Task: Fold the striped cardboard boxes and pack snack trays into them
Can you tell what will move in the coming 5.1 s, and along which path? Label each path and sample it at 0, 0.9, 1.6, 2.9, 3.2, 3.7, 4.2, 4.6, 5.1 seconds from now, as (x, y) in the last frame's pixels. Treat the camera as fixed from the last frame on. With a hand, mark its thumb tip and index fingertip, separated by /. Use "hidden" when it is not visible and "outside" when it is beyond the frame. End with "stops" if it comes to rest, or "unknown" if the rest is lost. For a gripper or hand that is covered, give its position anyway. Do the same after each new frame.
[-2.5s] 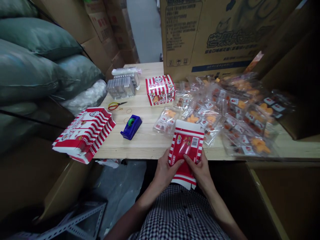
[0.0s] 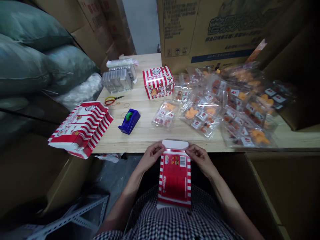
red and white striped cardboard box: (175, 176) (176, 174) (176, 173) (177, 176) (177, 177) (177, 175) (181, 179) (183, 181) (181, 174)
left hand: (165, 149)/(166, 151) (167, 145)/(169, 140) (168, 148)/(171, 142) (171, 148)/(175, 148) (170, 157)/(175, 149) (165, 161)/(174, 154) (167, 172)/(178, 165) (166, 175)/(178, 168) (169, 161)/(175, 154)

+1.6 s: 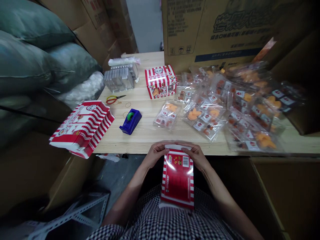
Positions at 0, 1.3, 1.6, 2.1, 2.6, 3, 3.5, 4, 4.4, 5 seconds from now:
red and white striped cardboard box: (178, 177) (179, 181) (179, 182) (180, 181) (184, 186) (186, 188) (184, 180) (178, 177) (175, 175) (174, 173)
left hand: (170, 150)/(173, 144) (173, 151)/(177, 151) (172, 161)/(177, 152) (167, 165)/(176, 158) (169, 178)/(181, 171) (168, 180)/(181, 174) (171, 165)/(178, 158) (168, 156)/(170, 151) (164, 151)/(166, 149) (149, 138)/(148, 131)
right hand: (183, 148)/(179, 144) (185, 153)/(182, 152) (189, 156)/(182, 154) (193, 162)/(187, 154) (198, 167)/(189, 159) (200, 174)/(190, 163) (196, 169)/(188, 155) (186, 157)/(181, 152) (182, 155)/(178, 147) (181, 150)/(180, 146)

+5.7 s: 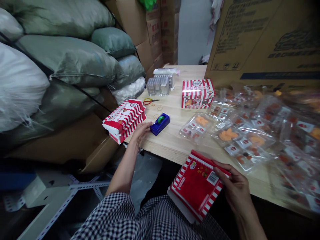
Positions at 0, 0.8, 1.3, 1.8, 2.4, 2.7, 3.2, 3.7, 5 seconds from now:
red and white striped cardboard box: (198, 186) (211, 156) (211, 154) (210, 175) (204, 171) (199, 169) (201, 160) (198, 145) (196, 150)
clear wrapped snack tray: (196, 128) (196, 128) (196, 128) (196, 128) (196, 128) (196, 128) (201, 126) (185, 114) (146, 147)
left hand: (153, 124)/(153, 126) (201, 150)/(198, 141) (207, 151)/(193, 135) (211, 158)/(219, 154) (197, 167)/(199, 159) (195, 161)/(196, 161) (197, 130)/(191, 123) (177, 119)/(178, 120) (145, 153)/(144, 150)
right hand: (216, 170)/(216, 163) (219, 166)/(217, 158) (215, 169)/(212, 161) (227, 165)/(225, 159) (235, 160)/(235, 155) (220, 169)/(226, 158) (220, 164)/(227, 160) (212, 149)/(227, 144) (189, 165)/(181, 139)

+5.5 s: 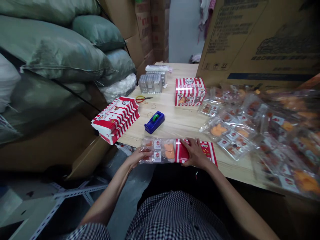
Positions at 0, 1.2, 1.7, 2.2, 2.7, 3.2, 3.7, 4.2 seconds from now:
red and white striped cardboard box: (195, 153) (201, 156) (197, 154) (201, 153) (210, 148) (209, 137) (200, 183) (197, 188)
clear wrapped snack tray: (158, 151) (184, 146) (181, 142) (188, 138) hidden hidden hidden hidden
left hand: (154, 154)/(153, 153) (177, 142)/(178, 144) (175, 138)/(175, 140) (186, 142)/(186, 143) (202, 148)/(205, 139) (202, 130)/(202, 130) (196, 163)/(197, 155) (189, 164)/(192, 160)
right hand: (183, 164)/(181, 140) (184, 161)/(191, 138) (181, 159)/(191, 136) (184, 156)/(197, 135) (222, 153)/(239, 139) (223, 134)/(218, 134) (212, 167)/(209, 161) (210, 173)/(209, 168)

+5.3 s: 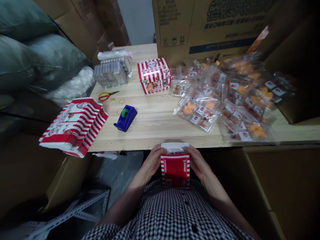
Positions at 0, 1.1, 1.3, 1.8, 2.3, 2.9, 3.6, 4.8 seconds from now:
red and white striped cardboard box: (175, 168) (177, 170) (176, 169) (175, 171) (175, 167) (174, 180) stops
left hand: (168, 151)/(169, 149) (170, 154)/(170, 151) (169, 153)/(172, 148) (164, 156)/(170, 151) (165, 149)/(168, 145) (168, 152)/(168, 151) (168, 152)/(173, 146) (162, 154)/(169, 150)
right hand: (185, 148)/(183, 146) (188, 151)/(187, 147) (186, 151)/(186, 147) (187, 153)/(184, 153) (182, 148)/(180, 147) (176, 151)/(176, 151) (178, 151)/(173, 148) (181, 153)/(173, 149)

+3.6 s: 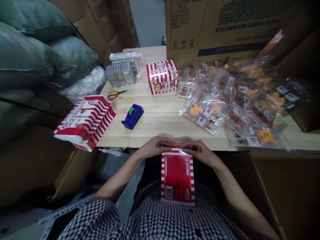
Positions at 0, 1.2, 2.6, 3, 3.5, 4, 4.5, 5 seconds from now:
left hand: (173, 151)/(178, 146) (167, 153)/(174, 150) (164, 160)/(168, 153) (167, 158)/(169, 152) (172, 156)/(176, 150) (170, 156)/(174, 148) (167, 156)/(169, 151) (165, 155)/(171, 148)
right hand: (183, 151)/(178, 148) (186, 153)/(178, 148) (185, 158)/(178, 151) (187, 158)/(180, 149) (188, 156)/(184, 150) (191, 155)/(189, 154) (181, 157)/(176, 152) (183, 156)/(178, 154)

